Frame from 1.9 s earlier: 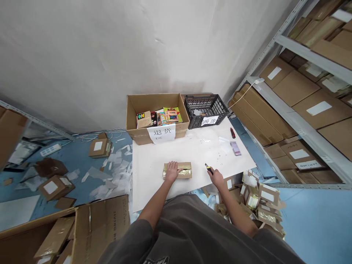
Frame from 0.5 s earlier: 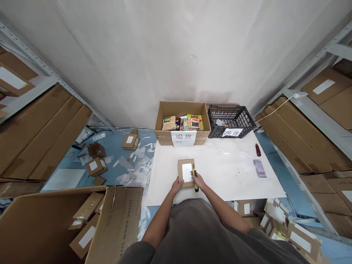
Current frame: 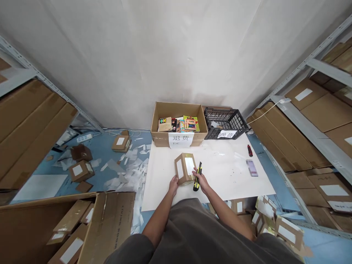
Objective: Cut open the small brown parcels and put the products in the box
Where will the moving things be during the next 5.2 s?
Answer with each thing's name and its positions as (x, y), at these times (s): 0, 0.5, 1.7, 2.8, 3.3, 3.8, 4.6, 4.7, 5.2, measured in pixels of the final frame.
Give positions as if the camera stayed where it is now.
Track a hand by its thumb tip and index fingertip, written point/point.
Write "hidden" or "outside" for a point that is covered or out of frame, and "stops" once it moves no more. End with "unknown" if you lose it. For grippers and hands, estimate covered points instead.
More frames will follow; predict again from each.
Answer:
small taped brown parcel: (185, 168) (185, 169) (186, 171) (189, 173) (187, 173) stops
yellow and black utility knife: (197, 178) (197, 176) (188, 171) (206, 172) (200, 165) (204, 176) (208, 180) (205, 180) (202, 180)
left hand: (181, 178)/(179, 173) (182, 182)/(181, 163) (185, 184)/(181, 165) (194, 184)/(183, 170) (193, 182)/(192, 175) (192, 184)/(191, 175) (192, 177)/(187, 163) (192, 176)/(188, 164) (192, 176)/(190, 165)
right hand: (194, 175)/(193, 171) (193, 174)/(193, 169) (186, 177)/(186, 168) (201, 175)/(207, 168) (195, 170)/(200, 162) (204, 177)/(204, 178) (208, 179)/(209, 184) (206, 179)/(205, 182) (202, 182)/(202, 179)

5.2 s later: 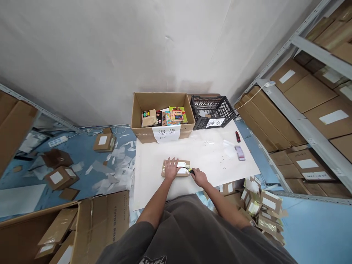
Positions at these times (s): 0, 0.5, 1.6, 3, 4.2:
yellow and black utility knife: (192, 172) hidden (190, 163) (194, 172) (193, 175)
left hand: (182, 169)/(179, 159) (183, 168)/(178, 159) (178, 180)/(180, 171) (182, 181)/(180, 167) (180, 173)/(177, 162)

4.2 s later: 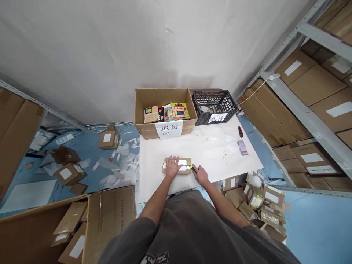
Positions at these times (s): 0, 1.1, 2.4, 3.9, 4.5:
small taped brown parcel: (178, 166) (169, 165) (172, 166) (162, 166) (161, 166)
yellow and black utility knife: (195, 169) (204, 164) (207, 162) stops
left hand: (183, 167)/(179, 157) (169, 168)/(160, 164) (165, 172)/(167, 169) (162, 183)/(160, 176) (162, 183)/(161, 182)
right hand: (195, 171)/(195, 164) (202, 159)/(202, 159) (179, 166)/(179, 164) (172, 164)/(174, 161) (162, 162)/(157, 154)

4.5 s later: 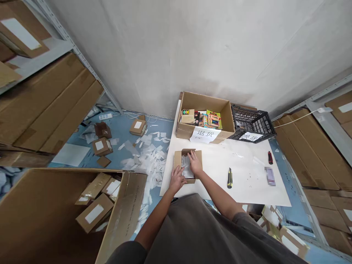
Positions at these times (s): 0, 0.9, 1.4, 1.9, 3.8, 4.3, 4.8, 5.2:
small taped brown parcel: (188, 166) (185, 164) (181, 162) (173, 163) stops
white foam wrapping sheet: (187, 166) (184, 172) (182, 164) (201, 168) (210, 169) (208, 172) stops
small teal and white product box: hidden hidden hidden hidden (212, 166) (211, 166) (223, 158) (251, 152)
left hand: (187, 182)/(185, 181) (182, 181)/(181, 181) (179, 179)/(177, 180) (170, 179)/(171, 176) unknown
right hand: (190, 163)/(187, 153) (182, 166)/(182, 162) (187, 161)/(184, 158) (208, 166)/(207, 161) (228, 179)/(227, 180) (214, 171)/(213, 167) (231, 165)/(228, 155) (263, 163)/(257, 146)

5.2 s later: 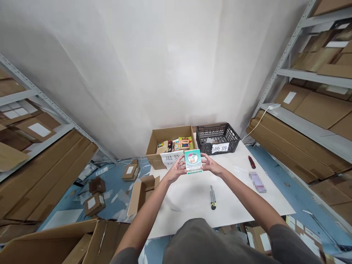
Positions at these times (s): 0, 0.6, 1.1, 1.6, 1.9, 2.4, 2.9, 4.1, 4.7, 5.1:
small taped brown parcel: (144, 195) (144, 195) (144, 195) (144, 195) (144, 195) (144, 195) (144, 195) (144, 195) (147, 198) (151, 196)
white foam wrapping sheet: (190, 197) (190, 197) (190, 197) (190, 197) (190, 197) (190, 197) (190, 197) (192, 188) (157, 185) (158, 187)
small teal and white product box: (193, 161) (193, 151) (191, 161) (181, 158) (179, 160) (181, 157) (187, 142) stops
left hand: (187, 170)/(184, 154) (200, 163)/(189, 149) (187, 168)/(182, 153) (177, 165)/(171, 150) (168, 166)/(167, 152) (170, 157)/(170, 148) (175, 143)/(171, 141) (186, 192)/(187, 192) (146, 204)/(147, 196) (147, 216)/(147, 212)
right hand: (201, 168)/(199, 154) (201, 168)/(200, 153) (198, 167)/(197, 152) (185, 166)/(187, 151) (180, 164)/(182, 152) (180, 155)/(182, 147) (192, 141)/(193, 138) (196, 191)/(197, 193) (158, 183)/(162, 178) unknown

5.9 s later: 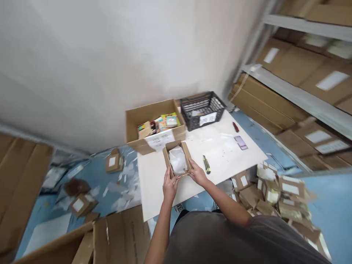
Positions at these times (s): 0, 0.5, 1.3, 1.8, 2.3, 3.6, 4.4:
small taped brown parcel: (177, 159) (290, 164) (276, 174) hidden hidden hidden hidden
white foam wrapping sheet: (178, 160) (287, 165) hidden hidden hidden hidden hidden
left hand: (178, 179)/(180, 177) (277, 174)/(280, 175) (257, 169)/(260, 162) (181, 200)/(178, 189) outside outside outside
right hand: (189, 174)/(187, 174) (289, 184)/(286, 181) (281, 172)/(279, 165) (200, 184)/(195, 176) outside outside (122, 256)/(105, 261)

